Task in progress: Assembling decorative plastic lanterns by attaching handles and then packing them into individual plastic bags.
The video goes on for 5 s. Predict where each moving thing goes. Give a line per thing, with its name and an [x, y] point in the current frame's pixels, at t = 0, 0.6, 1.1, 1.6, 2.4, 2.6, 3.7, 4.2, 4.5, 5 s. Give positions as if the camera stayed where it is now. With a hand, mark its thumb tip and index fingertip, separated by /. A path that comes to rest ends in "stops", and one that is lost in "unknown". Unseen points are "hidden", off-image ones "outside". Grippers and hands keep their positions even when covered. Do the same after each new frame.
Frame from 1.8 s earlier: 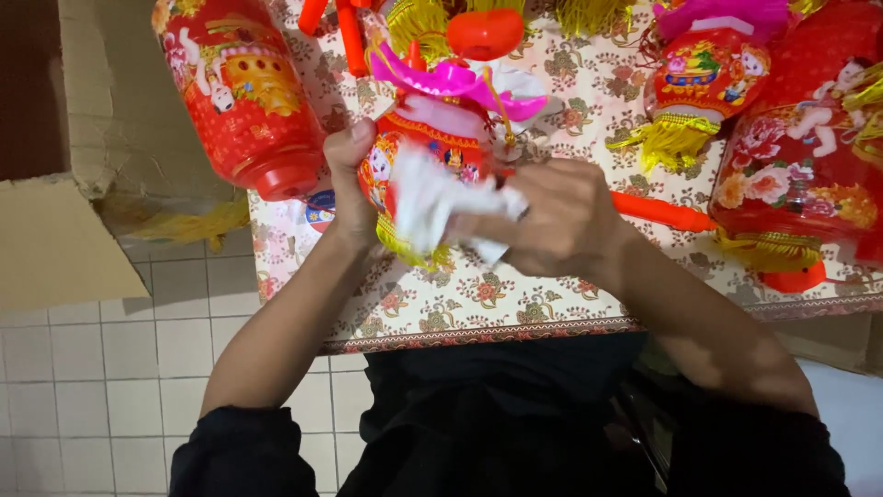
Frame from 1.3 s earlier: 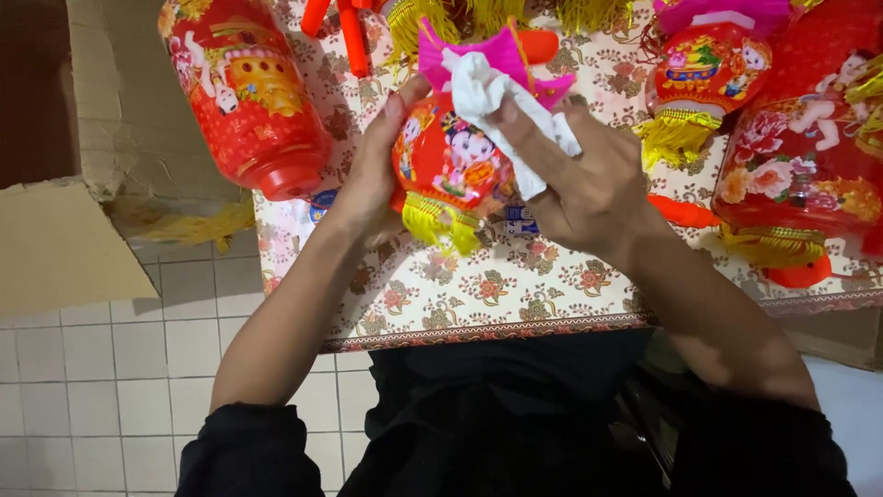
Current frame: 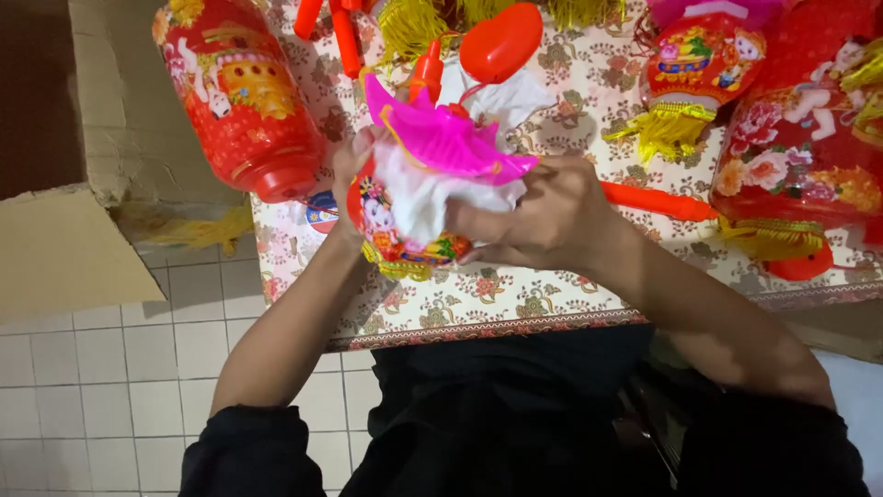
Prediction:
small red lantern with pink roof and attached handle: [414, 196] [383, 190] [386, 120] [440, 130] [525, 96] [559, 62] [600, 49] [599, 48] [546, 83] [502, 118]
crumpled white wiping cloth: [430, 193] [446, 201] [542, 47] [587, 69] stops
left hand: [321, 170]/[358, 131] [321, 109]/[367, 60] [315, 108]/[353, 63] [403, 135]/[379, 58] [400, 107]/[371, 48] [358, 88]/[329, 40] [360, 105]/[367, 67] [366, 121]/[372, 55] [365, 123]/[361, 57] [470, 193]/[419, 87]
right hand: [458, 249]/[447, 211] [466, 237]/[477, 194] [543, 68]/[556, 60] [502, 144]/[500, 97] [568, 110]/[579, 22] [580, 104]/outside [654, 48]/outside [666, 53]/outside [561, 127]/outside [493, 205]/[644, 37]

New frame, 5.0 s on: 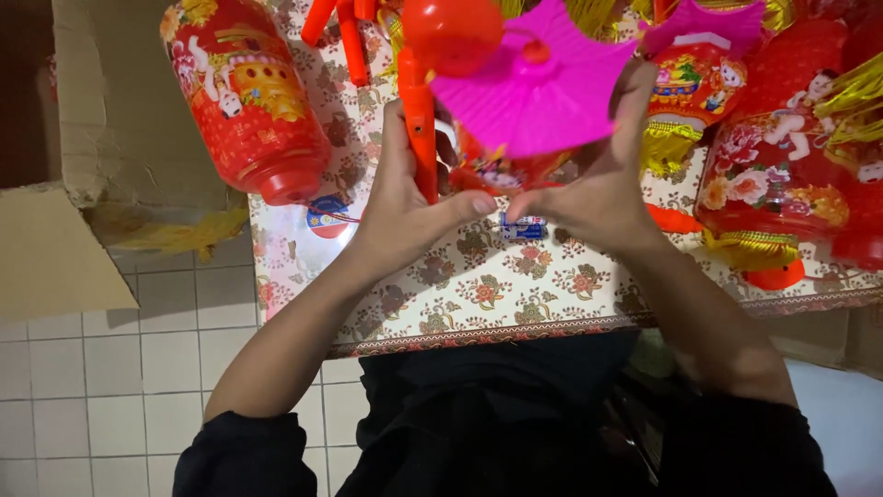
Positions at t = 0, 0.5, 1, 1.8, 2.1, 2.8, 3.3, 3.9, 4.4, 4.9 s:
small red lantern with pink roof and attached handle: [521, 124] [469, 124] [547, 194] [723, 281] [702, 281] [660, 275] [675, 339] [408, 312] [331, 253] [215, 342]
clear plastic bag: hidden hidden [857, 265] [857, 265] [857, 265] [851, 305] [720, 441] [618, 360] [567, 339] [649, 481]
left hand: [494, 193]/[442, 92] [412, 161]/[428, 96] [495, 223]/[504, 178] [670, 292]/[676, 237] [657, 280]/[657, 236] [620, 280]/[625, 241] [615, 314]/[647, 278] [482, 372]/[511, 325] [246, 352]/[260, 316] [147, 330]/[162, 307]
right hand: [508, 207]/[650, 57] [612, 130]/[650, 107] [630, 245]/[652, 198] [801, 314]/[807, 295] [683, 248]/[708, 232] [780, 268]/[775, 264] [693, 346]/[714, 338] [749, 316]/[781, 313] [647, 337]/[642, 339] [692, 342]/[677, 354]

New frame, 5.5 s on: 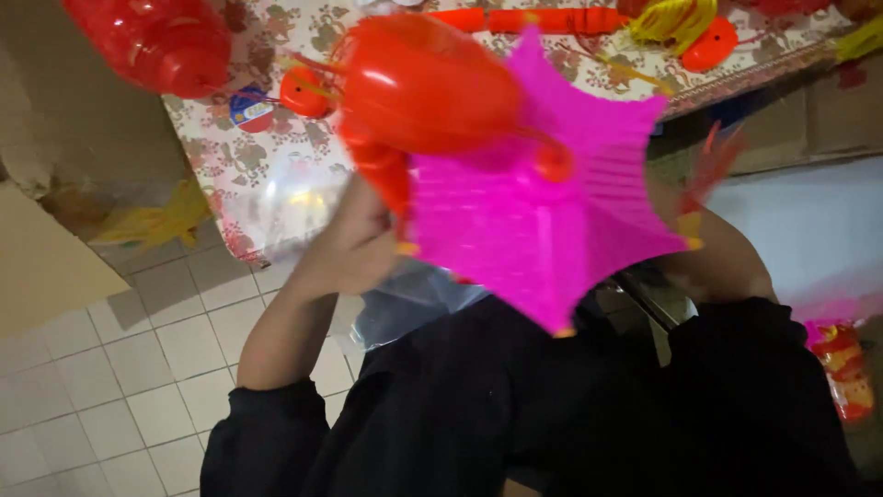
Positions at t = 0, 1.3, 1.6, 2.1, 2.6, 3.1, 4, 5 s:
small red lantern with pink roof and attached handle: [531, 200] [463, 127] [463, 150] [442, 176] [426, 183] [431, 197] [444, 206] [487, 150]
clear plastic bag: [386, 262] [362, 227] [346, 226] [347, 236] [346, 241] [355, 236] [400, 256] [492, 166]
left hand: [333, 191]/[366, 133] [412, 170]/[376, 78] [402, 184]/[403, 106] [390, 225]/[403, 146] [372, 209]/[363, 182] [399, 216]/[362, 204] [424, 224]/[391, 131] [476, 78]/[485, 18]
right hand: [473, 175]/[473, 162] [476, 134]/[454, 101] [496, 106]/[459, 83] [508, 96]/[466, 93] [480, 147]/[459, 106] [521, 124]/[474, 116] [570, 120]/[520, 123] [623, 71]/[580, 58]

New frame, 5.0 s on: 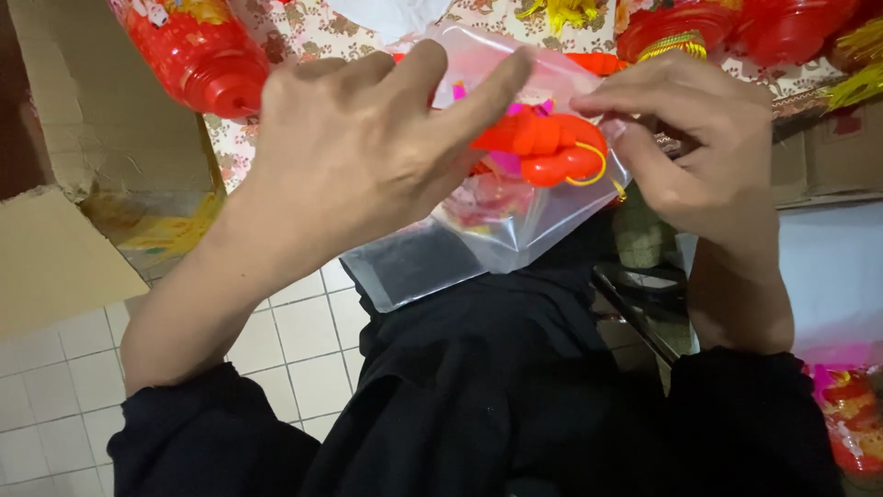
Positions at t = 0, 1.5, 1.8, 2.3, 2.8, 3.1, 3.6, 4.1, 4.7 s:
small red lantern with pink roof and attached handle: [494, 177] [477, 201] [514, 174] [491, 199] [424, 203] [415, 218] [403, 255] [402, 254] [389, 293]
clear plastic bag: [490, 186] [464, 201] [504, 174] [483, 172] [409, 184] [386, 200] [386, 244] [387, 240] [383, 258]
left hand: [487, 114]/[496, 66] [489, 174]/[387, 177] [481, 152]/[335, 172] [432, 148]/[394, 143] [421, 123]/[410, 123] [400, 170]/[396, 167] [397, 181]/[398, 172] [398, 208]/[405, 199] [431, 295]/[414, 245]
right hand: [621, 114]/[581, 101] [609, 147]/[566, 153] [629, 114]/[633, 141] [691, 86]/[654, 108] [521, 288]/[485, 305] [524, 195]/[545, 134] [517, 130]/[523, 81] [518, 84]/[515, 70] [438, 221]/[430, 202]

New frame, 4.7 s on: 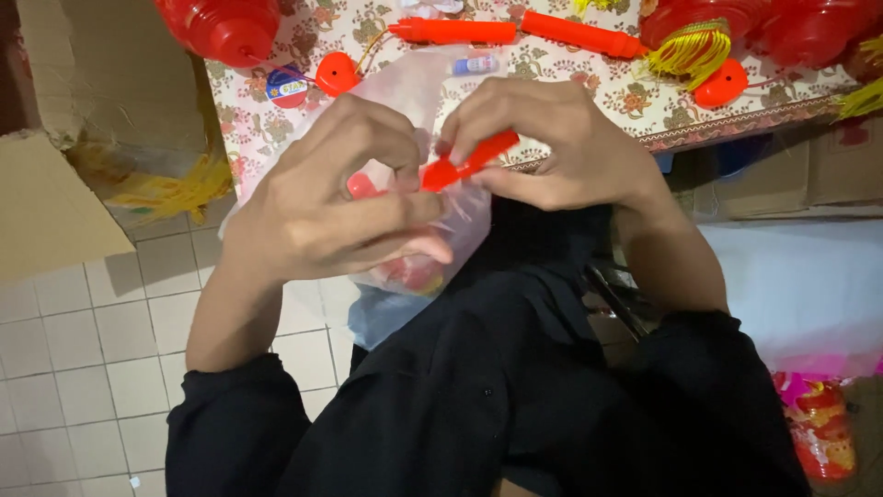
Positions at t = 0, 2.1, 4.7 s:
small red lantern with pink roof and attached handle: [407, 248] [433, 183] [490, 29]
clear plastic bag: [407, 207] [381, 122] [432, 47]
left hand: [454, 250]/[440, 197] [169, 111]/[205, 3] [315, 57]/outside
right hand: [461, 181]/[456, 159] outside outside

